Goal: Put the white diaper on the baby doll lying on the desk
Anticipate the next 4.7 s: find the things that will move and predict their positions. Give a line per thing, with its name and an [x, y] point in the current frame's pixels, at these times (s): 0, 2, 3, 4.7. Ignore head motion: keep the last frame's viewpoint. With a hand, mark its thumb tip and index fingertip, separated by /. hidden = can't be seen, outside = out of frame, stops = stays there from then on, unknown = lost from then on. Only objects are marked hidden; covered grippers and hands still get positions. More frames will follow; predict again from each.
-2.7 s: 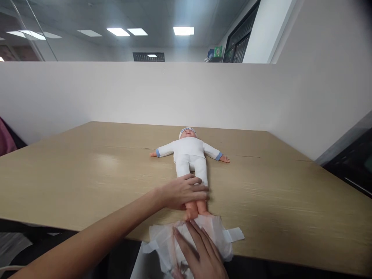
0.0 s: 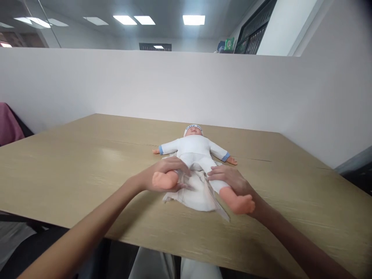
white diaper: [195, 190] [195, 156] [195, 164] [193, 162]
left hand: [185, 188]/[192, 178] [190, 137]/[185, 145] unknown

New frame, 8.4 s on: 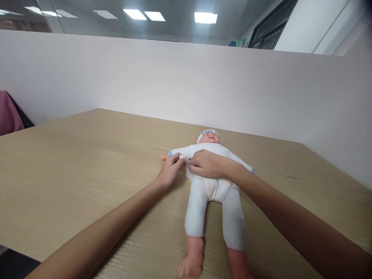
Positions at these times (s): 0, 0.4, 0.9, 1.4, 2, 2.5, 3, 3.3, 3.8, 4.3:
left hand: [187, 158]/[181, 166] [201, 157]/[197, 163] [208, 168]/[201, 166] [208, 166]/[204, 159] [178, 162]/[179, 158] [175, 167]/[178, 165] [176, 164]/[178, 160] [185, 159]/[184, 155] [201, 158]/[199, 152] [215, 163]/[210, 157]
right hand: [191, 168]/[198, 174] [208, 154]/[213, 163] [207, 159]/[211, 164] [211, 156]/[217, 162] [205, 161]/[204, 154] [203, 153]/[200, 149] unknown

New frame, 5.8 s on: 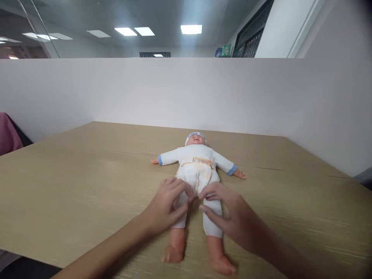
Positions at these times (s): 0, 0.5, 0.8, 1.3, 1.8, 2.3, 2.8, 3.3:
left hand: [189, 198]/[191, 199] [195, 195]/[184, 193] [190, 191]/[186, 193] [190, 190]/[187, 191] [189, 190]/[180, 182] [192, 191]/[188, 187] [188, 183]/[188, 184] [188, 183]/[185, 185]
right hand: [204, 203]/[202, 200] [203, 198]/[206, 201] [201, 202]/[200, 197] [201, 201]/[203, 192] [205, 190]/[211, 191] [205, 190]/[206, 191] [204, 191]/[211, 198] [206, 194]/[209, 195]

